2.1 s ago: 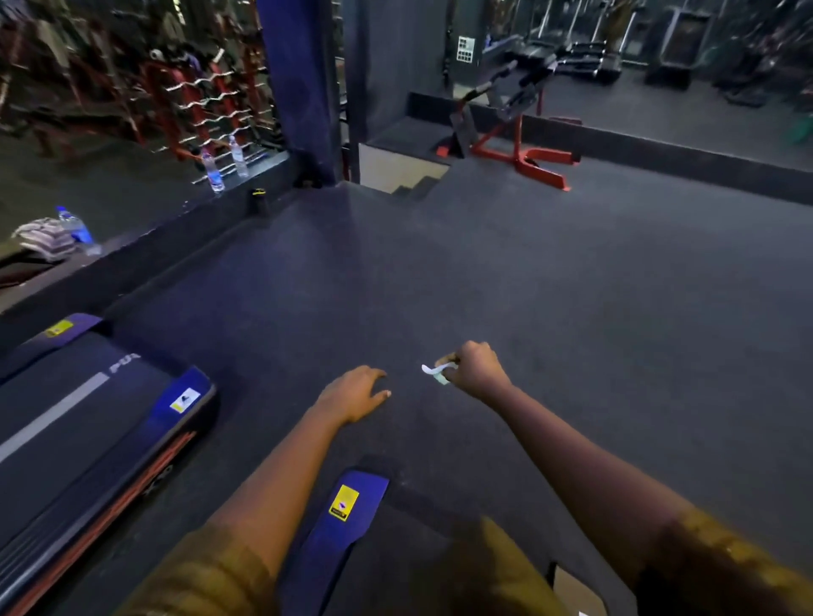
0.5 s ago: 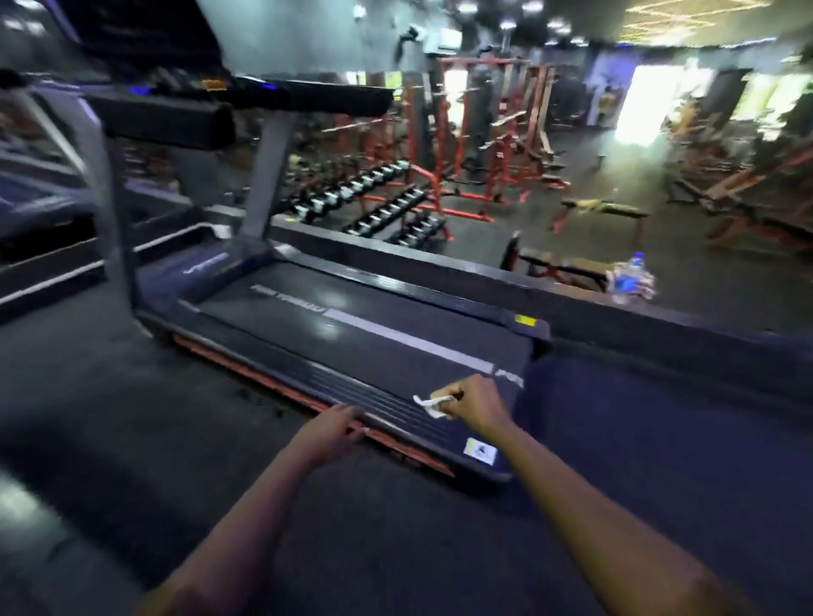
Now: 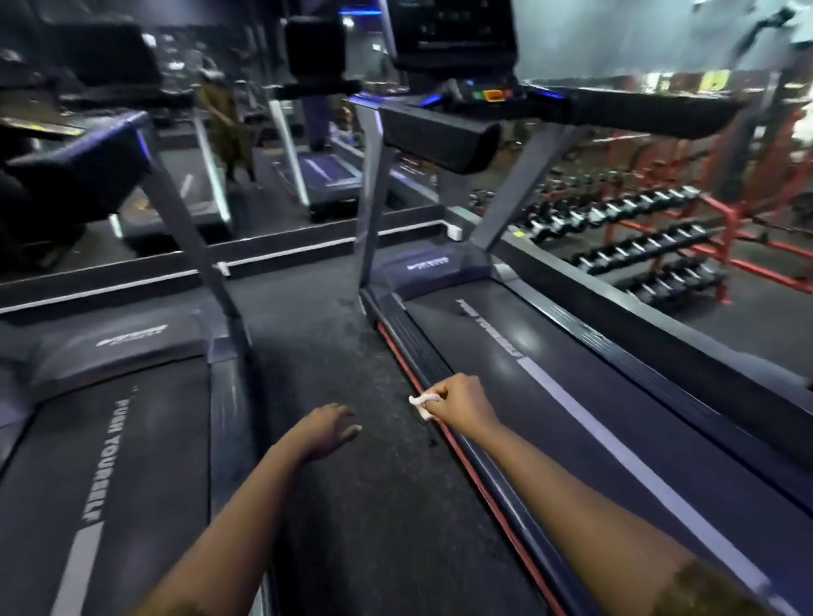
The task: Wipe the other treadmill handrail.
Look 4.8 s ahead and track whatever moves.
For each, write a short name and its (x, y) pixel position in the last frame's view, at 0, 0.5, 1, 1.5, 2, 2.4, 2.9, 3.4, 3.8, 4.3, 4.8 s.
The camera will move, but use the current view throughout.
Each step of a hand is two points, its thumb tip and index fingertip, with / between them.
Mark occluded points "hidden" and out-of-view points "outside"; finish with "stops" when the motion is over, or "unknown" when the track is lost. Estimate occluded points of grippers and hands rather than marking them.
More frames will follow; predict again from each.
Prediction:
white cleaning wipe: (423, 403) (355, 292) (352, 226) (347, 171) (356, 130) (373, 93) (397, 102) (401, 98) (396, 98) (402, 83) (424, 106)
left hand: (359, 423)/(352, 407) (320, 317)/(313, 309) (318, 243)/(319, 237) (322, 168)/(329, 158) (346, 130)/(355, 108) (371, 140)/(385, 97) (373, 141)/(387, 99) (372, 141)/(388, 102) (371, 123)/(392, 94) (377, 128)/(398, 100) (376, 129)/(398, 102)
right hand: (419, 399)/(424, 413) (350, 289)/(357, 297) (353, 225)/(351, 226) (351, 172)/(345, 165) (360, 135)/(353, 124) (370, 102)/(375, 89) (390, 121)/(397, 101) (395, 110)/(403, 98) (393, 105)/(399, 88) (396, 105)/(402, 85) (420, 107)/(429, 99)

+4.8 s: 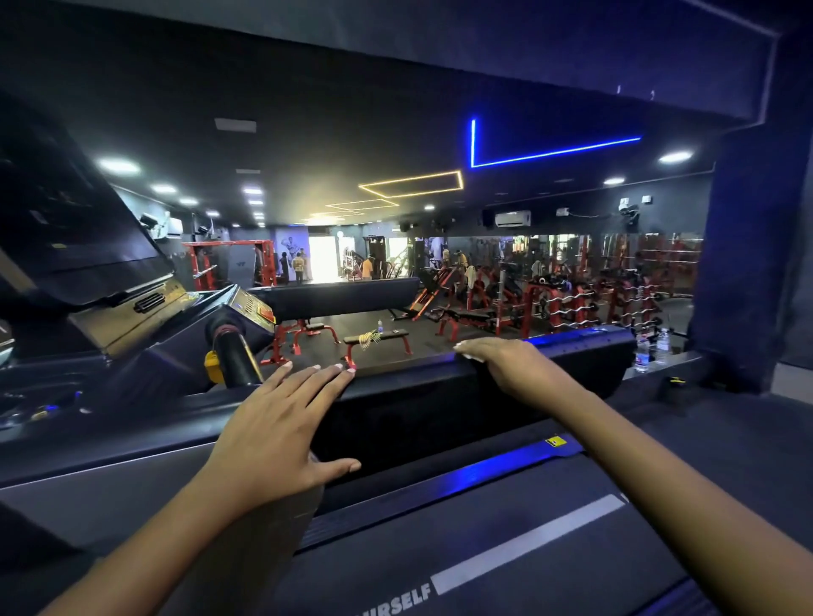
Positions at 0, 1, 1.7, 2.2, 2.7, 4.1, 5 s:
white cleaning wipe: (467, 352) (470, 353) (556, 331) (610, 335) (564, 334) (596, 412) (624, 349)
left hand: (361, 462)/(344, 376) (456, 423)/(449, 359) (471, 414)/(464, 354) (517, 396)/(527, 338) (526, 398)/(535, 336) stops
right hand: (490, 355)/(456, 339) (492, 376)/(470, 345) (573, 356)/(546, 333) (624, 373)/(605, 336) (596, 351)/(562, 330) (613, 431)/(620, 393) (622, 378)/(617, 350)

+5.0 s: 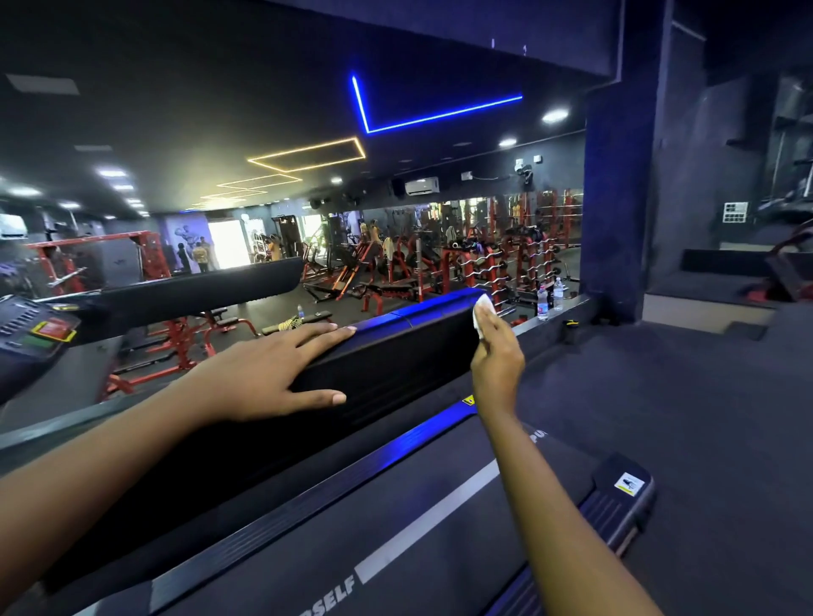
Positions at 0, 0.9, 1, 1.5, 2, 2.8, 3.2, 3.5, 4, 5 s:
white cleaning wipe: (483, 312) (413, 363) (379, 401) (424, 345) (444, 366) (395, 358) (344, 383) (410, 348) (418, 360) (331, 342)
left hand: (338, 401)/(359, 318) (337, 401)/(357, 320) (331, 402)/(354, 325) (294, 416)/(328, 338) (283, 425)/(323, 335) (225, 449)/(260, 353) (195, 470)/(240, 361) (224, 438)/(247, 359) (190, 459)/(236, 362) outside/(100, 391)
right hand: (483, 344)/(477, 314) (407, 401)/(405, 356) (383, 433)/(371, 389) (418, 381)/(416, 340) (447, 404)/(452, 356) (388, 390)/(395, 349) (360, 413)/(351, 367) (401, 382)/(403, 343) (420, 393)/(413, 354) (327, 355)/(330, 332)

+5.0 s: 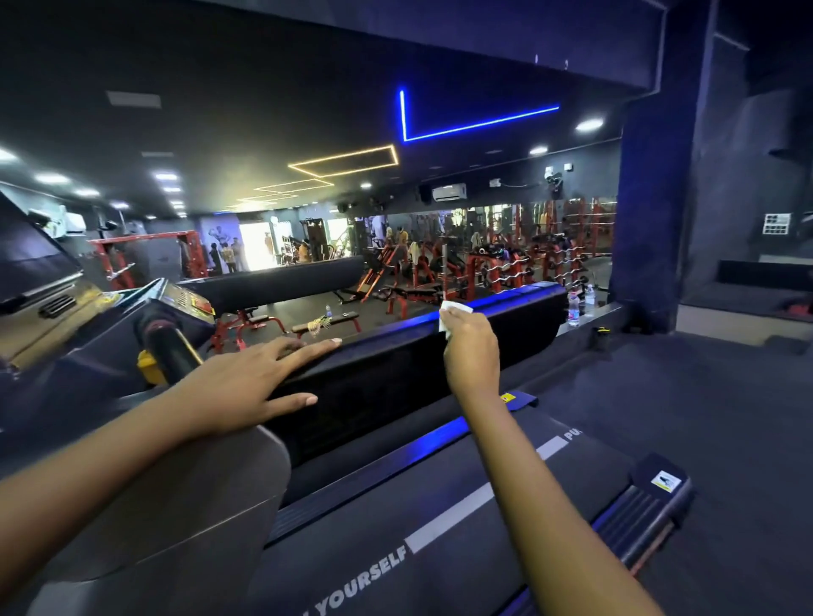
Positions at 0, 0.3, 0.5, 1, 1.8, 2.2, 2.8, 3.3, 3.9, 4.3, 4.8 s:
white cleaning wipe: (452, 315) (372, 346) (465, 339) (361, 406) (399, 396) (351, 377) (318, 383) (378, 403) (387, 409) (344, 445) (314, 478)
left hand: (303, 407)/(341, 330) (318, 410)/(340, 336) (294, 406)/(335, 335) (295, 409)/(335, 337) (309, 410)/(330, 339) (221, 442)/(276, 356) (213, 447)/(279, 353) (220, 446)/(274, 359) (236, 437)/(274, 357) (237, 437)/(275, 358) (241, 437)/(283, 351)
right hand: (451, 324)/(449, 308) (383, 377)/(366, 347) (475, 373)/(468, 335) (364, 427)/(353, 394) (404, 428)/(398, 384) (358, 407)/(355, 367) (325, 410)/(319, 371) (368, 439)/(372, 395) (375, 448)/(380, 405) (361, 473)/(362, 428) (324, 507)/(318, 463)

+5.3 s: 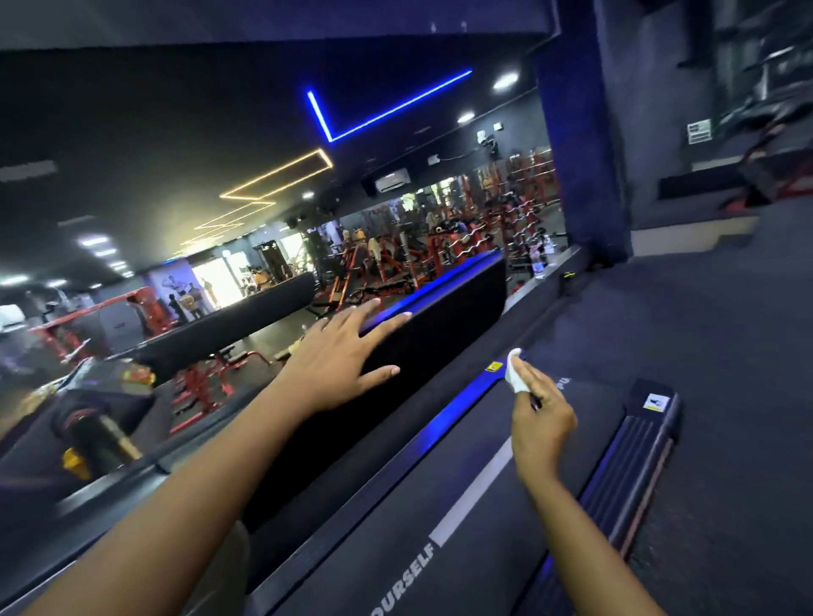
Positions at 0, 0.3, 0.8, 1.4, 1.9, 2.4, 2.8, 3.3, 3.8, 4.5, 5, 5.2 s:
white cleaning wipe: (514, 370) (536, 268) (512, 280) (455, 370) (460, 358) (342, 465) (362, 449) (267, 539) (436, 282) (440, 348) (349, 440) (450, 383)
left hand: (402, 366)/(410, 301) (442, 346)/(449, 293) (443, 341)/(450, 292) (435, 341)/(446, 292) (382, 370)/(388, 316) (288, 445)/(296, 358) (290, 424)/(295, 355) (228, 463)/(234, 387) (271, 445)/(273, 364) (273, 440)/(272, 364) (270, 437)/(268, 366) (311, 426)/(310, 363)
right hand: (527, 392)/(520, 354) (548, 292)/(536, 263) (517, 302)/(510, 275) (446, 379)/(453, 361) (459, 375)/(462, 353) (358, 470)/(357, 440) (362, 467)/(370, 440) (271, 548)/(272, 518) (449, 300)/(439, 283) (450, 376)/(438, 341) (385, 463)/(356, 422) (465, 397)/(451, 361)

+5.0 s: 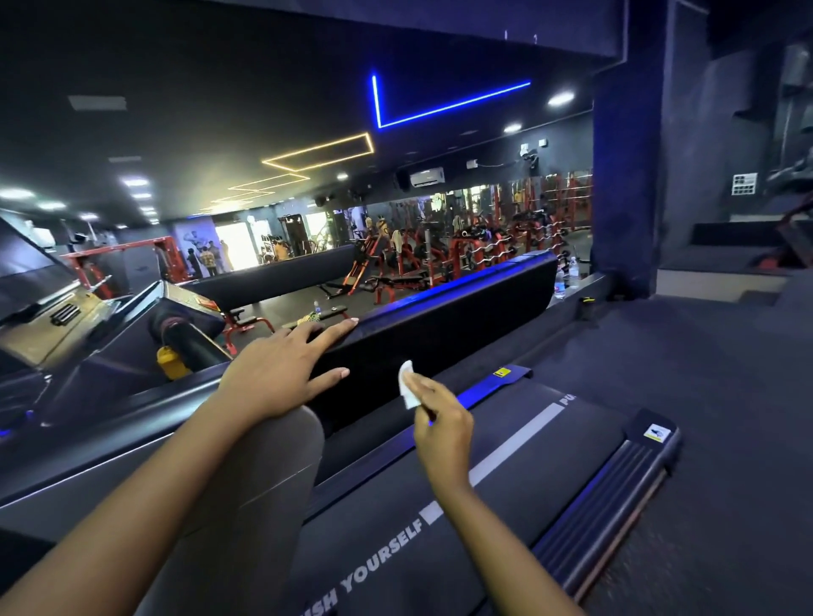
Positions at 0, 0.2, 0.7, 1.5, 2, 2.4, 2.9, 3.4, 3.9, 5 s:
white cleaning wipe: (408, 384) (502, 353) (574, 264) (538, 319) (549, 256) (577, 294) (639, 378) (639, 359) (547, 326) (432, 283)
left hand: (352, 363)/(357, 305) (393, 358)/(390, 310) (536, 287)/(541, 245) (529, 297)/(527, 262) (526, 300)/(520, 267) (549, 299)/(540, 271) (622, 386)/(602, 370) (595, 385)/(580, 380) (526, 355)/(509, 358) (452, 282)/(440, 291)
right hand: (436, 408)/(417, 369) (512, 367)/(507, 333) (583, 279)/(573, 254) (539, 326)/(534, 311) (553, 281)/(543, 257) (595, 305)/(575, 287) (640, 378)/(649, 390) (631, 358)/(651, 362) (544, 323)/(549, 330) (434, 282)/(429, 283)

